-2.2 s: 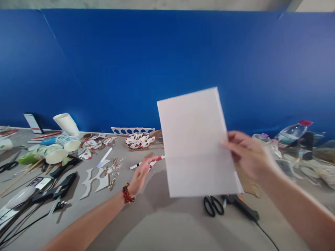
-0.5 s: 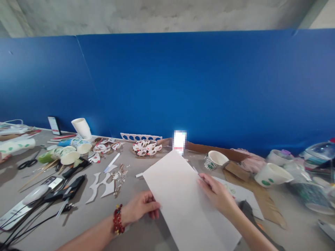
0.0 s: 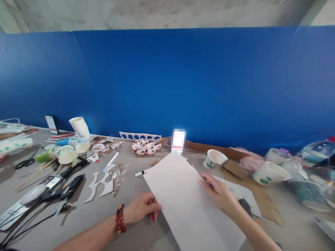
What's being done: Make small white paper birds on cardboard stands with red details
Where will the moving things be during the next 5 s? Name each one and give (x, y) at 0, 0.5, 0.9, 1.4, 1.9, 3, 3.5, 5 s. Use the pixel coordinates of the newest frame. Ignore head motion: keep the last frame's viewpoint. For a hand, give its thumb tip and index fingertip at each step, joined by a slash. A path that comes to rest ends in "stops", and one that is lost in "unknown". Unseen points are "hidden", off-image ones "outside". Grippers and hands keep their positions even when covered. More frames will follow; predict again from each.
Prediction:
white foam board sheet: (189, 206) (215, 157) (233, 122) (217, 137) stops
white paper bird on cardboard stand: hidden hidden hidden hidden hidden (137, 158) (165, 195) (173, 200)
left hand: (164, 205)/(159, 210) (166, 198)/(158, 207) (164, 195)/(158, 207) (164, 196)/(159, 206) (141, 166)/(141, 167) (133, 158)/(134, 158) (160, 193)/(162, 194) (134, 153)/(135, 150)

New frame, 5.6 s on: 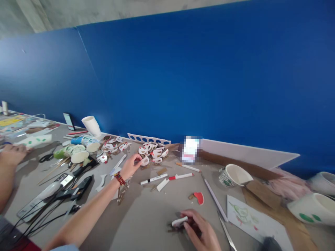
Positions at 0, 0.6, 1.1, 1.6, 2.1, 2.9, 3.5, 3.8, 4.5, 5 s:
white paper bird on cardboard stand: (179, 223) (179, 223) (179, 223) (179, 222) (179, 222) (180, 225) (187, 221) (188, 223) stops
white paper bird on cardboard stand: hidden hidden hidden hidden hidden hidden (167, 195) (169, 216) (168, 214) (168, 214)
left hand: (141, 161)/(141, 159) (138, 161)/(140, 157) (141, 155)/(142, 153) (138, 152)/(141, 146) (137, 152)/(139, 152) (172, 152)/(166, 156) (167, 190)/(166, 190) (170, 212)/(168, 211) (166, 205)/(159, 210) (168, 196)/(169, 194)
right hand: (185, 223)/(181, 215) (186, 223)/(181, 216) (185, 223)/(181, 216) (185, 222)/(182, 215) (185, 221)/(181, 215) (186, 223)/(182, 217) (192, 214)/(191, 216) (194, 217)/(193, 214) (205, 198)/(203, 195) (200, 199)/(195, 196)

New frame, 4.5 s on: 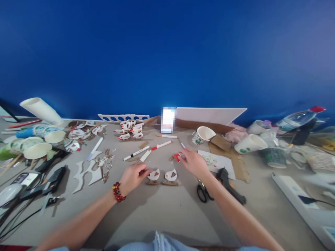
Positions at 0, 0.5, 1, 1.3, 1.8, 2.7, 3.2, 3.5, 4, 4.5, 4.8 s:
red-colored paper piece: (177, 158) (174, 161) (159, 161) (160, 155) (158, 155) (155, 155) stops
black-handled scissors: (202, 188) (202, 188) (202, 188) (203, 186) (205, 193) (168, 170) (164, 171) stops
left hand: (151, 170)/(145, 175) (152, 163)/(152, 161) (164, 161)/(159, 164) (161, 157)/(160, 161) (159, 158)/(161, 155) (157, 156)/(158, 155) (155, 155)/(154, 154) (154, 155)/(152, 153) (155, 156)/(153, 154) (152, 155)/(153, 158) (151, 154)/(153, 160)
right hand: (182, 157)/(181, 155) (178, 158)/(175, 156) (199, 173)/(200, 172) (208, 195)/(208, 195) (208, 197)/(207, 196) (170, 177)/(173, 176) (165, 179)/(169, 178) (164, 183)/(166, 181) (161, 182)/(167, 182) stops

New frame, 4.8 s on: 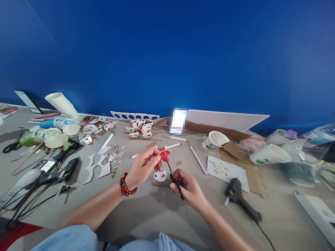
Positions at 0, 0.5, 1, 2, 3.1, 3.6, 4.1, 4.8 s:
red-colored paper piece: (164, 155) (162, 156) (162, 160) (167, 163) (167, 162) (165, 161) (168, 150) hidden
black-handled scissors: (173, 177) (173, 179) (176, 177) (174, 178) (174, 176) (173, 176) (177, 162) (192, 153)
left hand: (161, 155)/(162, 161) (158, 153)/(160, 159) (158, 157)/(159, 164) (163, 161)/(161, 167) (164, 161)/(162, 167) (168, 160)/(171, 148) (173, 146)/(172, 149) (175, 158)/(181, 146)
right hand: (169, 183)/(176, 184) (170, 188)/(175, 185) (174, 183)/(179, 183) (171, 184)/(174, 184) (171, 182)/(176, 185) (168, 179)/(177, 183) (176, 164)/(182, 168) (182, 161)/(188, 156)

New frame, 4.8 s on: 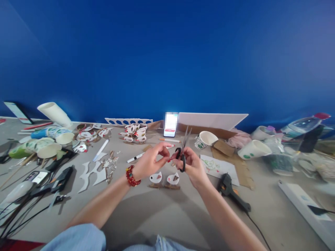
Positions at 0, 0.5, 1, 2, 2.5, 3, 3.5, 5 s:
black-handled scissors: (182, 151) (184, 154) (184, 156) (177, 177) stops
left hand: (168, 158)/(173, 146) (171, 162)/(170, 162) (169, 162)/(169, 167) (165, 162)/(164, 166) stops
right hand: (174, 160)/(179, 155) (176, 162)/(182, 158) (173, 162)/(180, 158) (173, 185)/(181, 183) (174, 186)/(182, 184) (173, 187)/(183, 183) (173, 187)/(183, 183) (175, 183)/(180, 181)

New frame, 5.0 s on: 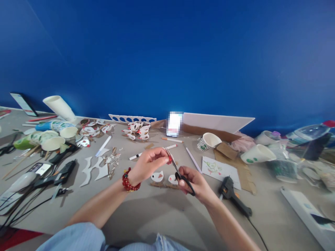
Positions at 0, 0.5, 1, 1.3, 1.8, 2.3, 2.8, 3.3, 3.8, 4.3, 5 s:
black-handled scissors: (180, 174) (181, 175) (180, 174) (178, 174) (177, 175) (175, 175) (175, 173) (189, 160) (189, 158) (188, 158) (182, 173)
right hand: (178, 182)/(182, 181) (179, 182)/(185, 181) (178, 182)/(181, 180) (177, 181)/(180, 180) (176, 179)/(179, 181) (174, 179)/(175, 183) (173, 176)/(175, 182) (178, 167)/(181, 161) (176, 164)/(184, 159) (175, 166)/(183, 160) (180, 181)/(185, 177)

